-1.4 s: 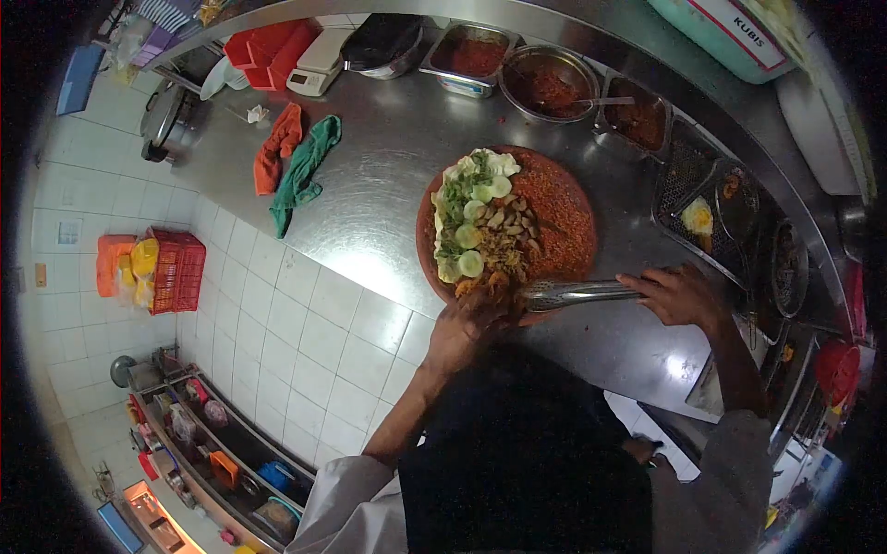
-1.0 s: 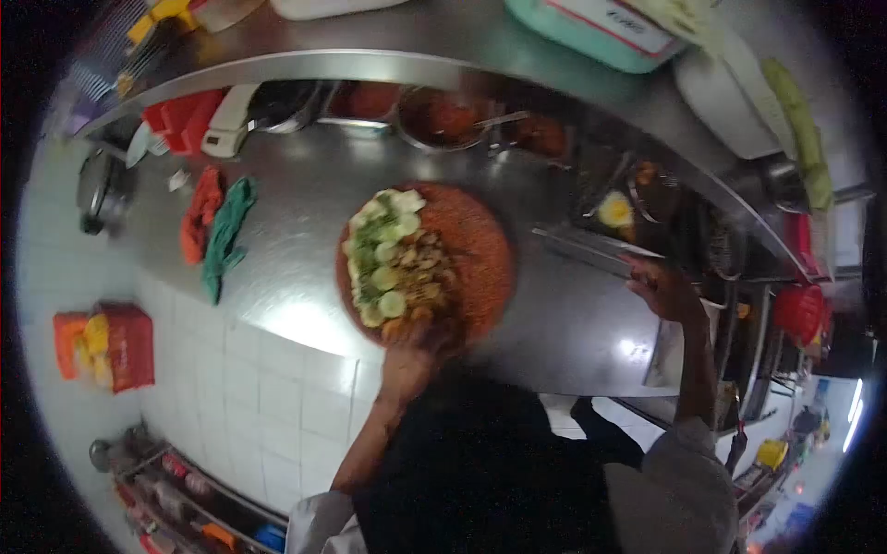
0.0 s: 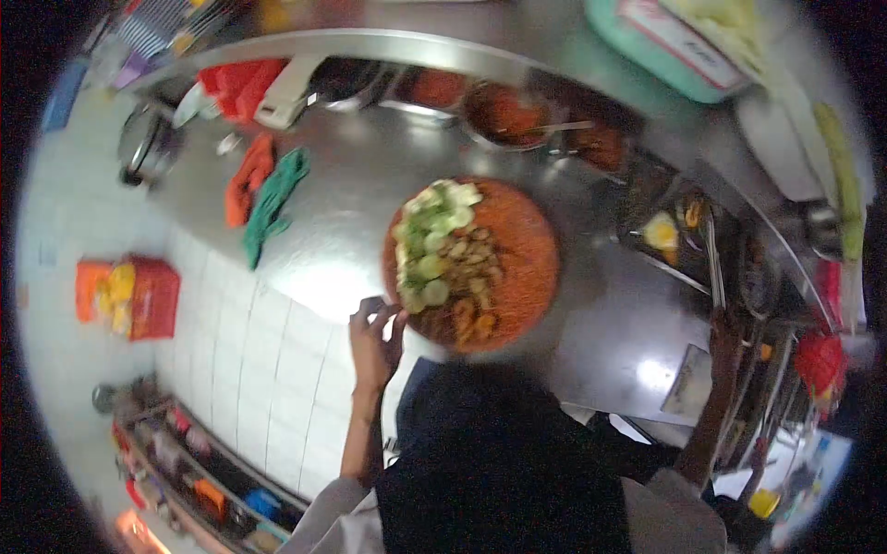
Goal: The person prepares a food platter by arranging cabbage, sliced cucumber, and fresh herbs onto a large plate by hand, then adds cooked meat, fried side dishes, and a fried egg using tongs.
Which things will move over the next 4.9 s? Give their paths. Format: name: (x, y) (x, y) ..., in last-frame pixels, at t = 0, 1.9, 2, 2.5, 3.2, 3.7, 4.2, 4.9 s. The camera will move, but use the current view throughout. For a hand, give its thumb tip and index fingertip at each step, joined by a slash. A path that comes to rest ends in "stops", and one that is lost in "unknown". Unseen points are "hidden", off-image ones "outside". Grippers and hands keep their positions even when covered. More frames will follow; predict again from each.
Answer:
metal tongs: (715, 270) (714, 258) (705, 251) (708, 274) (534, 310) (526, 309) (528, 312) (496, 292)
small orange fried piece: (693, 213) (693, 213) (693, 213) (685, 210) (475, 313) (474, 312) (477, 312) (481, 306)
left hand: (398, 316)/(397, 310) (384, 311)/(395, 303) (377, 310)/(389, 304) (364, 329)/(371, 318) (396, 322)/(394, 311) (377, 322)/(378, 314) stops
right hand: (711, 318)/(717, 301) (720, 297)/(717, 282) (711, 284)/(708, 271) (718, 325)/(722, 303) (582, 312)/(580, 324) (569, 323)/(576, 329) (569, 328)/(568, 325) (549, 327)/(540, 300)

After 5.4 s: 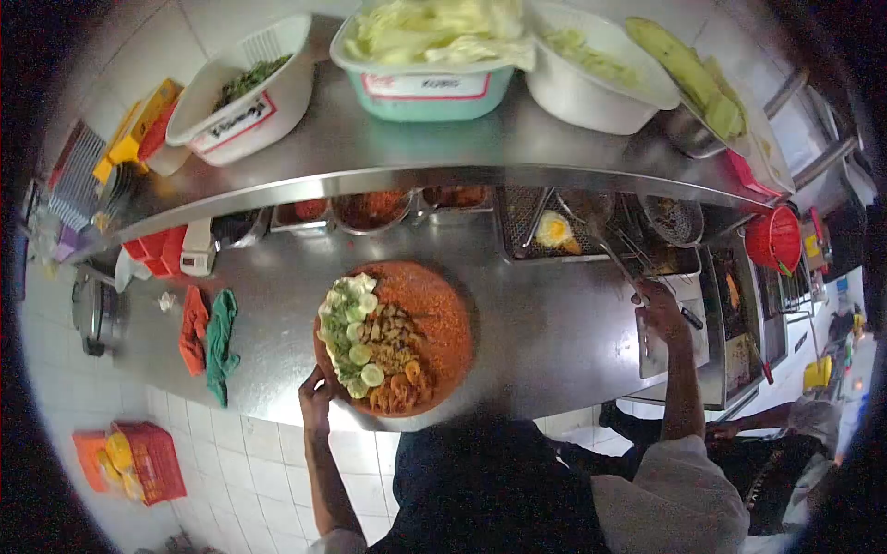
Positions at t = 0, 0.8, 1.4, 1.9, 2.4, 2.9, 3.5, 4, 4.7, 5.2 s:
metal tongs: (617, 259) (585, 260) (588, 260) (468, 402) (444, 426) (510, 372) (591, 252) (600, 278) (477, 364) (517, 363)
fried egg: (553, 230) (553, 230) (547, 235) (427, 386) (405, 399) stops
oblong golden fritter: (571, 247) (571, 247) (571, 247) (571, 247) (571, 247) (571, 247) (571, 247) (536, 264) (448, 391) (452, 388)
left hand: (326, 381)/(325, 366) (289, 400)/(294, 394) (366, 421)/(382, 411) (386, 439)/(394, 428) (349, 441)/(359, 438) (339, 444)/(349, 446) (344, 489)/(348, 485) (403, 506)/(406, 503) (401, 503)/(404, 499) (376, 481)/(378, 477)
right hand: (638, 302)/(635, 287) (612, 281)/(607, 282) (593, 310)/(576, 289) (510, 444)/(495, 429) (477, 461)/(482, 447) (541, 413)/(551, 394) (611, 289)/(611, 270) (642, 300)/(644, 277) (522, 354)/(499, 338) (572, 385)/(555, 360)

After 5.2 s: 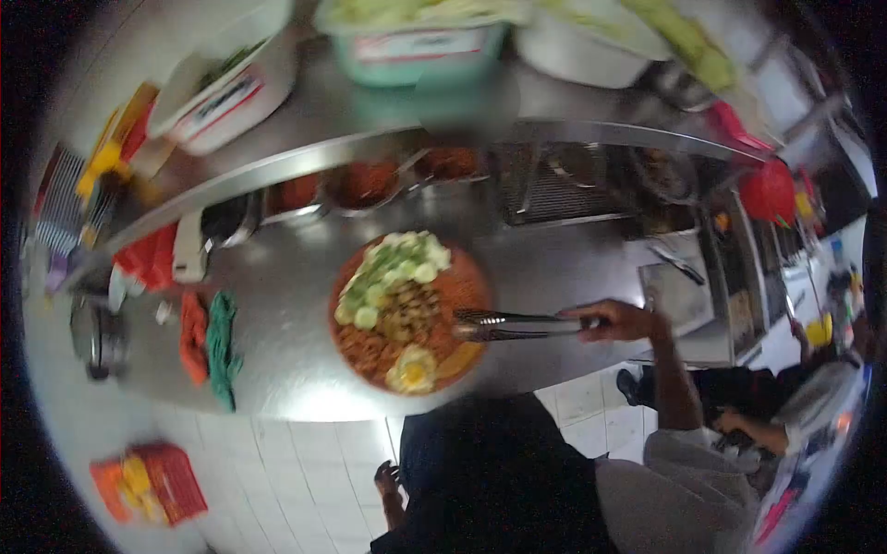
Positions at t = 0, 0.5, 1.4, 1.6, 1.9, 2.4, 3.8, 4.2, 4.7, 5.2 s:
metal tongs: (520, 325) (564, 314) (663, 183) (654, 195) (637, 217) (598, 262) (458, 363) (455, 362) (455, 366) (458, 377)
fried chicken piece: hidden (672, 160) hidden hidden hidden (556, 215) (430, 328) (423, 338) stops
left hand: (391, 463)/(392, 459) (408, 424)/(409, 423) (441, 426)/(443, 425) (439, 437)/(443, 434) (444, 427)/(445, 423) (452, 450)/(451, 448) (345, 442)/(349, 438) (349, 442)/(351, 435) (358, 446)/(361, 437) (361, 447)/(362, 439)
right hand: (578, 343)/(558, 319) (578, 364)/(566, 364) (670, 179)/(659, 178) (670, 185)/(665, 180) (669, 192)/(667, 178) (626, 312)/(620, 292) (498, 412)/(501, 382) (494, 402)/(497, 376) (487, 408)/(499, 380) (481, 423)/(499, 396)

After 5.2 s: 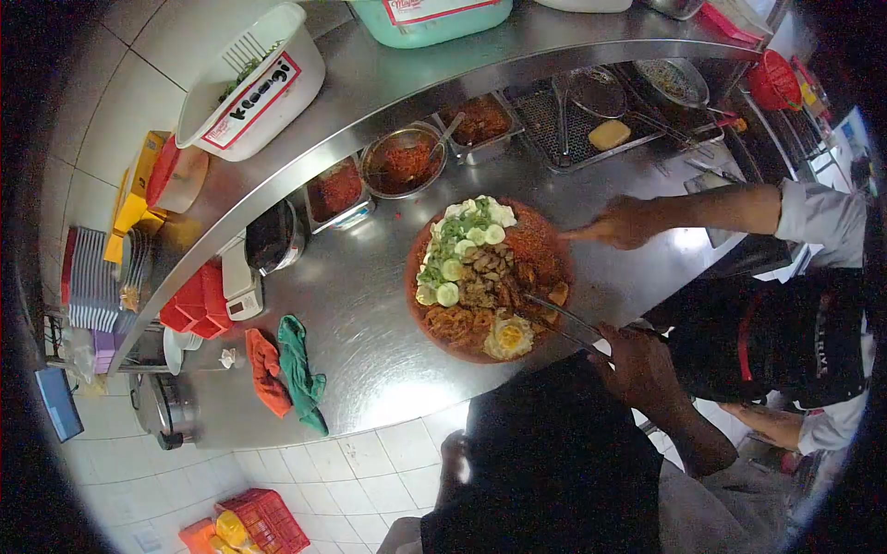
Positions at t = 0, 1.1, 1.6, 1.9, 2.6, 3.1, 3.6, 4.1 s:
metal tongs: (563, 320) (529, 325) (529, 332) (523, 334) (557, 294) (563, 262) (583, 247) (594, 242)
fried chicken piece: (525, 284) (504, 294) (489, 302) (485, 301) (487, 289) (473, 251) (494, 244) (494, 244)
left hand: (463, 437)/(461, 429) (457, 436)/(459, 429) (441, 440)/(448, 433) (450, 438)/(446, 426) (449, 433)/(450, 428) (440, 432)/(445, 428) (459, 438)/(463, 432) (457, 439)/(457, 433)
right hand: (598, 358)/(606, 328) (560, 376)/(571, 340) (548, 376)/(562, 339) (548, 369)/(560, 334) (594, 345)/(590, 328) (597, 295)/(590, 284) (614, 282)/(618, 252) (636, 277)/(629, 240)

